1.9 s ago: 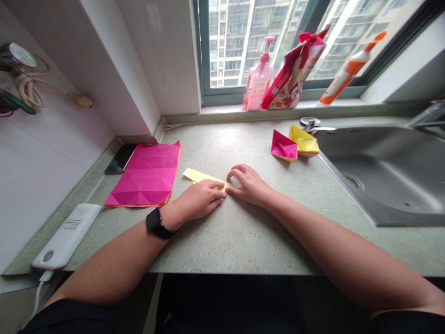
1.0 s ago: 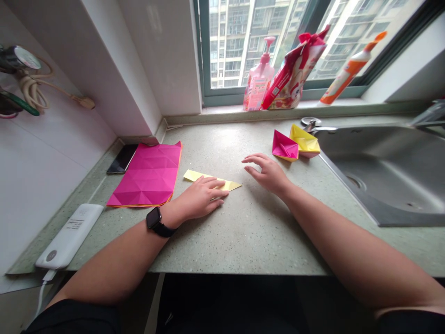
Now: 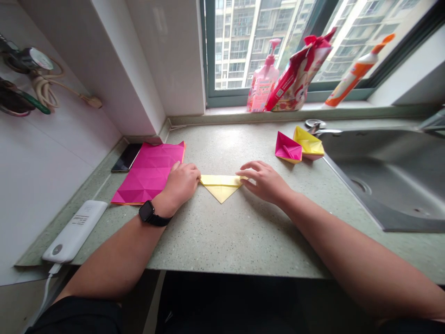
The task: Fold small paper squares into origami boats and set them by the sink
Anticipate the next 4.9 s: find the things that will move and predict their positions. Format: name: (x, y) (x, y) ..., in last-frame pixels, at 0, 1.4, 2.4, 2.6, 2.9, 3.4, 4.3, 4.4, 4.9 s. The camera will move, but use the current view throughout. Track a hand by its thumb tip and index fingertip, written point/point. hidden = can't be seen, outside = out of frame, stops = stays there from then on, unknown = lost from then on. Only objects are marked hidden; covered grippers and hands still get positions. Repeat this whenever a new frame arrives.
pale yellow folded origami paper: (221, 186) (229, 175) (229, 176) (229, 175) (228, 177) (229, 177) (235, 182) stops
left hand: (198, 178)/(199, 184) (221, 191)/(227, 185) (214, 201)/(222, 204) (215, 201)/(220, 207) (209, 200)/(219, 207) (205, 197)/(215, 207) (216, 198)/(219, 204) stops
right hand: (240, 180)/(235, 179) (233, 194)/(228, 195) (230, 198)/(226, 198) (227, 202)/(222, 202) (230, 196)/(229, 198) (233, 192)/(232, 195) (246, 172)/(240, 173) (246, 173)/(239, 173) (236, 172)/(236, 164)

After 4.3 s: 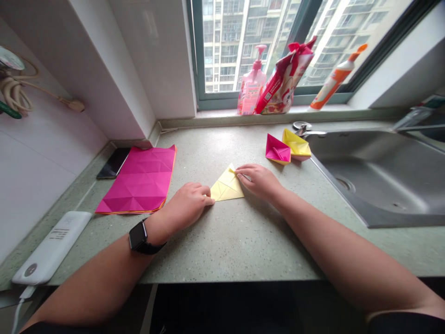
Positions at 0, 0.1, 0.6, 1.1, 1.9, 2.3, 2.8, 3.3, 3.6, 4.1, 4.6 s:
pale yellow folded origami paper: (227, 186) (227, 186) (225, 185) (225, 185) (223, 186) (223, 185) (221, 181) (237, 173) (232, 178) (226, 182) (223, 185)
left hand: (208, 202)/(211, 208) (208, 203)/(211, 209) (208, 202)/(209, 209) (210, 197)/(209, 191) (215, 202)/(214, 183) (215, 202)/(217, 183) (218, 196)/(223, 185) (222, 203)/(231, 177) (223, 202)/(228, 172) (215, 189)/(220, 175) (206, 185)/(208, 181)
right hand: (238, 175)/(232, 176) (238, 176)/(232, 176) (228, 175)/(228, 167) (235, 178)/(231, 164) (234, 197)/(232, 184) (232, 196)/(231, 184) (229, 188)/(230, 177) (221, 189)/(223, 168) (232, 177)/(227, 165) (238, 178)/(227, 173) (236, 179)/(228, 178)

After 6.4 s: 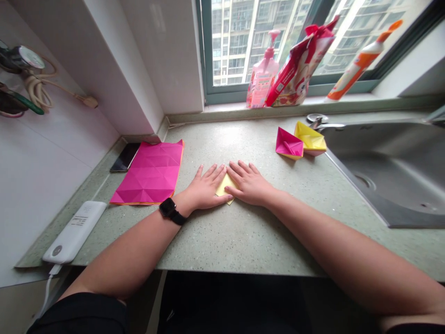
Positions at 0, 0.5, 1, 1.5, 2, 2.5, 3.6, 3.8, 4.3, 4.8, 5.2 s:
pale yellow folded origami paper: (226, 186) (226, 186) (225, 185) (229, 185) (227, 186) (226, 186) (229, 195) (229, 198) stops
left hand: (233, 197)/(228, 171) (228, 193)/(225, 171) (218, 190)/(216, 172) (227, 205)/(233, 183) (219, 193)/(228, 190) (219, 192)/(227, 183) (221, 192)/(223, 194) (220, 190)/(221, 193) (219, 188)/(225, 179) (224, 192)/(230, 186) (225, 194)/(235, 193)
right hand: (224, 189)/(224, 169) (225, 190)/(226, 169) (231, 189)/(230, 171) (237, 184)/(233, 171) (232, 190)/(230, 188) (235, 191)/(227, 192) (237, 188)/(237, 193) (235, 187)/(237, 192) (232, 184)/(228, 180) (236, 179)/(233, 174) (232, 189)/(230, 174)

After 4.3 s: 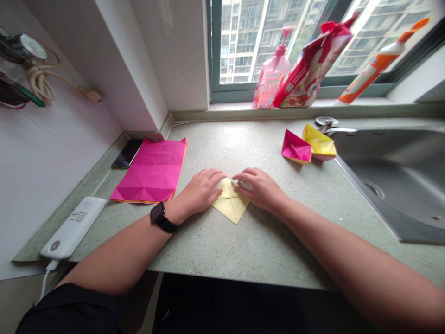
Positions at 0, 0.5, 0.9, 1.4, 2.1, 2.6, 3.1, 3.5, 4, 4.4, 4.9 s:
left hand: (221, 190)/(227, 180) (226, 194)/(233, 187) (227, 196)/(237, 196) (225, 198)/(232, 202) (222, 198)/(233, 203) (208, 198)/(218, 206) (208, 186)/(220, 186) (224, 197)/(230, 185) (214, 197)/(222, 183) (218, 204)/(225, 189) (223, 213)/(224, 209)
right hand: (235, 186)/(231, 182) (239, 181)/(237, 175) (234, 191)/(233, 175) (234, 195)/(234, 172) (238, 190)/(234, 169) (237, 192)/(234, 175) (236, 192)/(234, 175) (233, 193)/(232, 176) (241, 197)/(235, 175) (245, 197)/(238, 175) (244, 193)/(239, 193)

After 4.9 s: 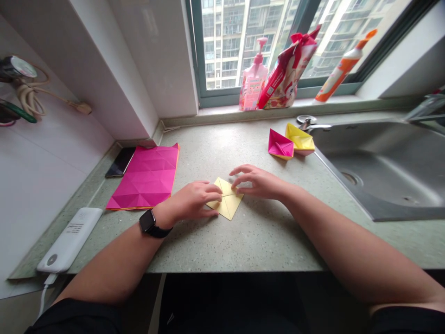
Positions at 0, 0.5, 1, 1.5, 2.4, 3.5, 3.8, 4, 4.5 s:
pale yellow folded origami paper: (226, 198) (226, 197) (226, 195) (225, 187) (220, 172) (218, 185) (225, 181) stops
left hand: (218, 212)/(218, 208) (221, 212)/(226, 214) (221, 211)/(225, 207) (225, 208)/(233, 207) (208, 174)/(203, 167) (205, 169)/(206, 167) (215, 182)/(212, 169) (210, 178)/(211, 176) (208, 179)/(212, 186)
right hand: (236, 191)/(232, 191) (235, 191)/(232, 192) (233, 190)/(232, 191) (233, 190)/(231, 191) (234, 178)/(235, 186) (233, 178)/(233, 180) (235, 175)/(237, 178) (233, 178)/(234, 179) (239, 174)/(233, 177)

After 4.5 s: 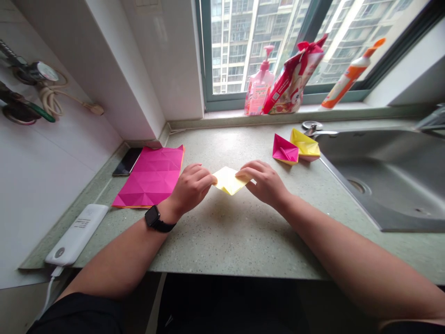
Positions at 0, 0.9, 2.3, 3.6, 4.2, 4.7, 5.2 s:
pale yellow folded origami paper: (229, 180) (227, 190) (227, 193) (228, 193) (228, 191) (227, 190) (224, 192)
left hand: (213, 181)/(216, 188) (221, 197)/(224, 200) (223, 196)/(226, 190) (220, 198)/(227, 185) (226, 197)/(231, 181) (225, 201)/(228, 203) (211, 210)/(208, 210)
right hand: (244, 178)/(237, 180) (233, 195)/(233, 199) (230, 193)/(227, 192) (240, 196)/(236, 174) (237, 192)/(227, 198) (243, 192)/(227, 199) (243, 192)/(227, 198)

